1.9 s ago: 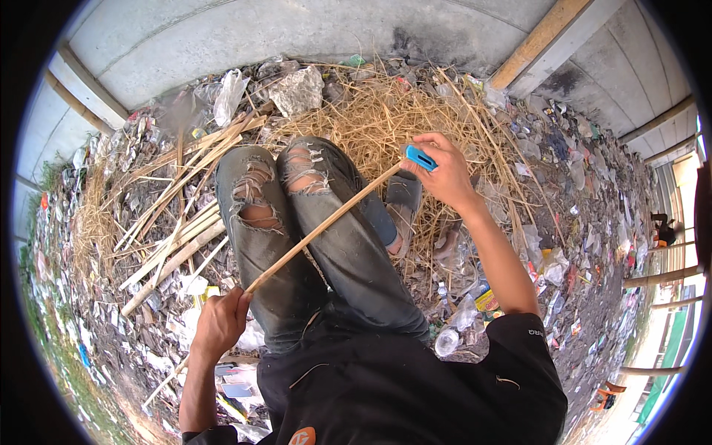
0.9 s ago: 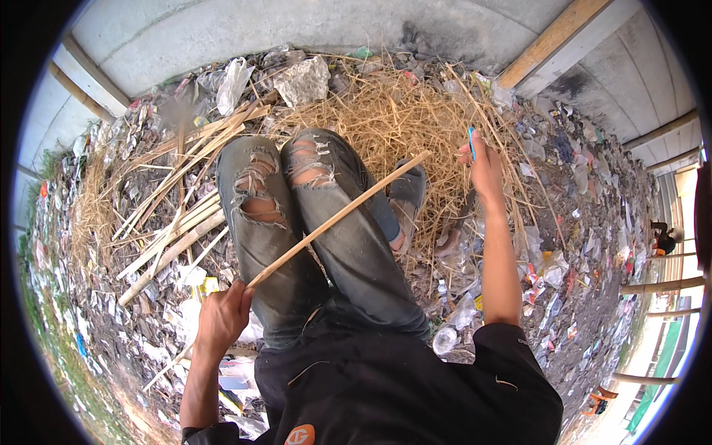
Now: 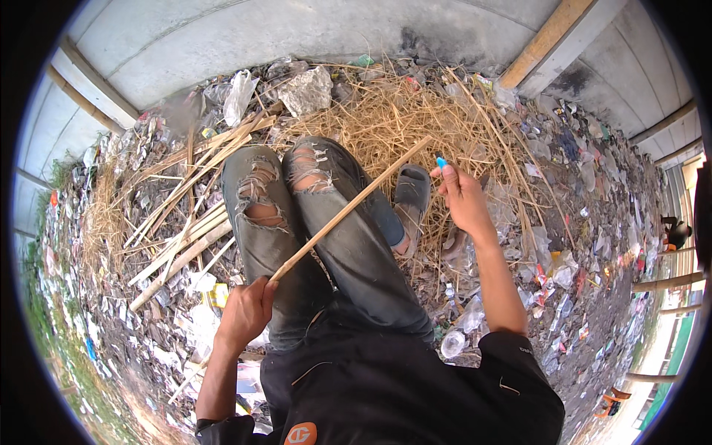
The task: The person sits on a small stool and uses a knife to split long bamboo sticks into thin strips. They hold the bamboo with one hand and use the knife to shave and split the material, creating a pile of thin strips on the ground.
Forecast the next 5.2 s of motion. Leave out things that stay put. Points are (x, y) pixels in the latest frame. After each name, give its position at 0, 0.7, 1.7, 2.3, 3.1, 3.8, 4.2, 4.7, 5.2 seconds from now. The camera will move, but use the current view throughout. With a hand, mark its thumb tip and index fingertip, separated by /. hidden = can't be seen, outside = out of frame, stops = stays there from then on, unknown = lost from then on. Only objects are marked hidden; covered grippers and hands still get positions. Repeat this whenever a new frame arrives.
long bamboo stick: (311, 243) (310, 247) (330, 227) (341, 223) (333, 228) (333, 220) (334, 222) (339, 218) (338, 218)
blue utility knife: (443, 166) (425, 185) (413, 179) (407, 201) (411, 179) (386, 189) (415, 155) (344, 277) (418, 154)
left hand: (272, 285)/(264, 296) (281, 282)/(269, 290) (305, 260)/(291, 270) (320, 252)/(306, 261) (308, 259)/(296, 270) (307, 254)/(296, 267) (308, 258)/(294, 267) (320, 248)/(305, 258) (319, 247)/(305, 258)
right hand: (444, 165)/(439, 180) (418, 154)/(416, 180) (405, 153)/(408, 183) (406, 188)/(409, 215) (408, 158)/(408, 187) (385, 167)/(389, 200) (395, 159)/(409, 164) (344, 273)/(352, 264) (418, 149)/(420, 171)

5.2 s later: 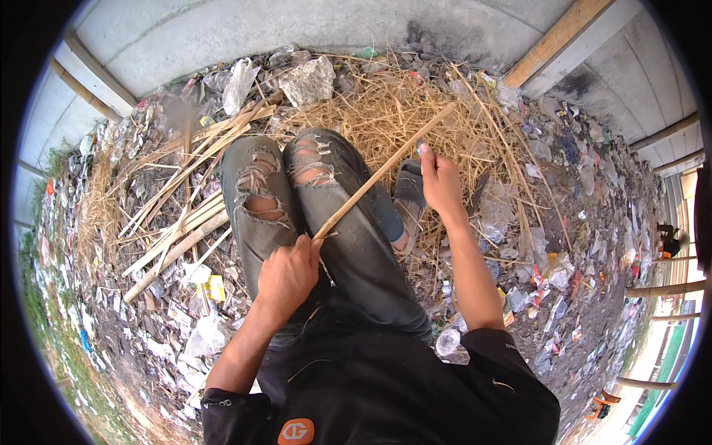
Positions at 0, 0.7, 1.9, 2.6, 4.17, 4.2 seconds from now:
blue utility knife: (423, 151) (413, 170) (371, 242) (421, 154) (428, 166) (433, 158)
left hand: (318, 243)/(304, 253) (314, 246)/(302, 256) (325, 241)/(309, 250) (331, 242)/(313, 249) (333, 236)/(317, 245) (333, 236)/(317, 245)
right hand: (423, 146)/(423, 168) (415, 149)/(415, 182) (352, 256)/(371, 246) (420, 149)/(418, 166) (433, 153)/(425, 179) (435, 147)/(430, 174)

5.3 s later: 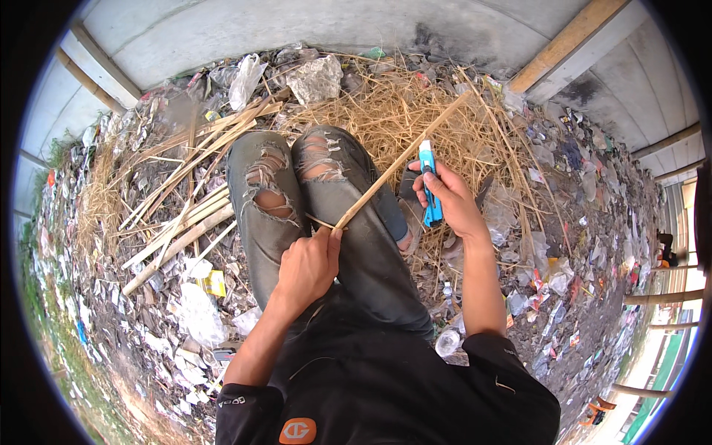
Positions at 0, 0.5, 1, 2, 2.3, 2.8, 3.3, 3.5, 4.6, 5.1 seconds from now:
long bamboo stick: (356, 208) (355, 209) (335, 229) (308, 275) (318, 263) (327, 245) (299, 268) (302, 281) (296, 245) (299, 247)
blue utility knife: (431, 187) (379, 218) (360, 228) (474, 166) (407, 215) (368, 228) (378, 199) (422, 175) (422, 151) (483, 148)
left hand: (338, 233)/(325, 244) (342, 230)/(329, 243) (312, 262)/(296, 272) (259, 335)/(252, 344) (291, 300)/(280, 310) (305, 276)/(295, 286) (264, 318)/(256, 328) (256, 330)/(248, 341) (249, 298)/(241, 308) (249, 295)/(241, 307)
right hand: (425, 173)/(412, 165) (370, 224)/(384, 231) (350, 234)/(371, 237) (459, 165)/(467, 181) (398, 215)/(413, 224) (358, 233)/(384, 240) (370, 205)/(393, 210) (410, 168)/(425, 176) (408, 147)/(417, 140) (477, 130)/(463, 142)

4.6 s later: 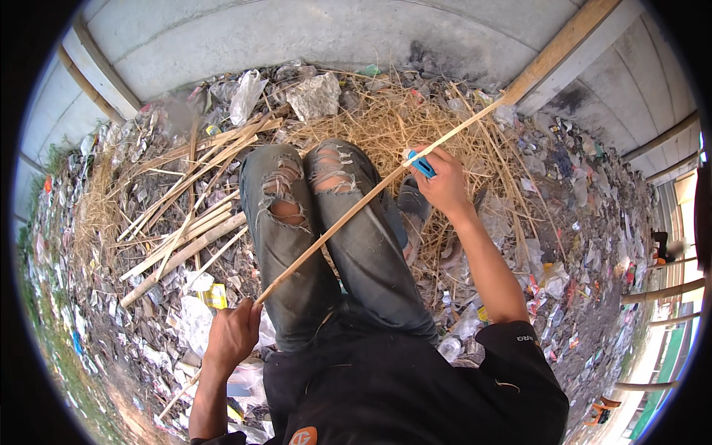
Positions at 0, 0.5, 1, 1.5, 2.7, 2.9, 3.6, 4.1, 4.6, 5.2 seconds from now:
long bamboo stick: (306, 255) (306, 257) (322, 244) (318, 246) (324, 240) (334, 237) (335, 240) (295, 287) (320, 257) (333, 243)
blue utility knife: (422, 165) (477, 161) (385, 212) (413, 179) (422, 182) (396, 201) (363, 233) (449, 166) (415, 197) (366, 230)
left hand: (257, 307)/(249, 317) (258, 304)/(249, 316) (289, 282)/(277, 291) (282, 291)/(270, 296) (287, 287)/(277, 307) (306, 272)/(296, 292) (311, 275)/(301, 288) (248, 351)/(243, 364) (295, 293)/(287, 307) (310, 278)/(299, 292)
right hand: (409, 161)/(417, 154) (471, 144)/(459, 156) (380, 214)/(398, 226) (405, 181)/(415, 195) (418, 182)/(424, 199) (391, 204)/(404, 217) (358, 238)/(380, 242) (440, 166)/(445, 183) (409, 198)/(415, 208) (359, 236)/(383, 239)

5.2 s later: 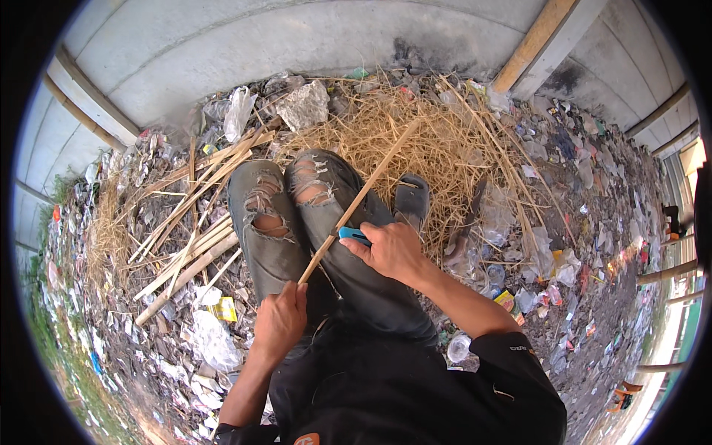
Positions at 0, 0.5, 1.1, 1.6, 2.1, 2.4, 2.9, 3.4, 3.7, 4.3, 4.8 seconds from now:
long bamboo stick: (323, 250) (301, 279) (294, 273) (292, 268) (294, 263) (303, 257) (345, 250) (383, 214) (501, 44) (174, 11) (85, 152)
blue utility knife: (354, 235) (389, 163) (409, 158) (404, 151) (464, 142) (421, 180) (549, 205) (562, 225) (574, 234) (470, 119) hidden
left hand: (302, 286)/(293, 300) (272, 339)/(267, 350) (260, 321)/(253, 339) (252, 314)/(247, 330) (259, 306)/(249, 316) (285, 285)/(273, 285) (209, 279)/(202, 268) (186, 241)/(172, 211) (180, 253)/(159, 224) (102, 59)/outside unknown
right hand: (346, 242)/(373, 242) (381, 168)/(403, 181) (399, 161)/(419, 166) (388, 155)/(391, 153) (444, 125)/(445, 128) (408, 162)/(399, 168) (556, 178)/(549, 188) (575, 202)/(569, 214) (589, 214)/(584, 222) (487, 72)/(474, 86) (470, 151)/(459, 154)

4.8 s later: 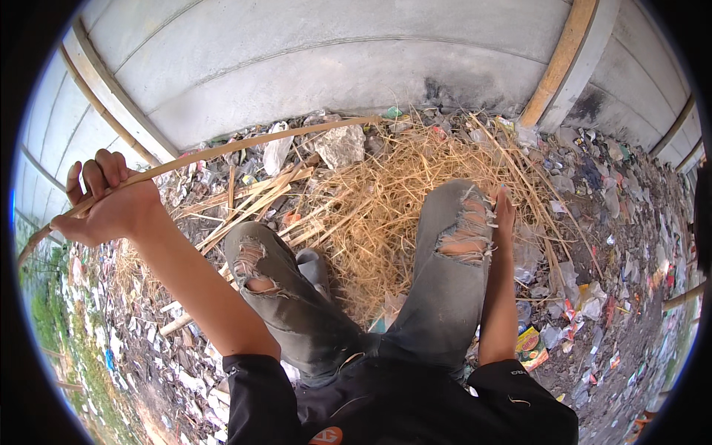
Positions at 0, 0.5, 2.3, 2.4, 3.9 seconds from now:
long bamboo stick: (133, 180) (201, 83) (257, 65) (259, 61) (250, 67)
dark machete: (499, 252) (499, 252) (551, 170) (556, 153) (342, 165)
left hand: (51, 228)/(77, 169) (165, 69)/(207, 67) (263, 47)/(261, 59) (261, 48)/(260, 59) (239, 47)/(256, 61)
right hand: (496, 190)/(486, 193) (474, 306)/(469, 312) (583, 219)/(590, 216) (590, 199)/(596, 196) (350, 179)/(352, 187)

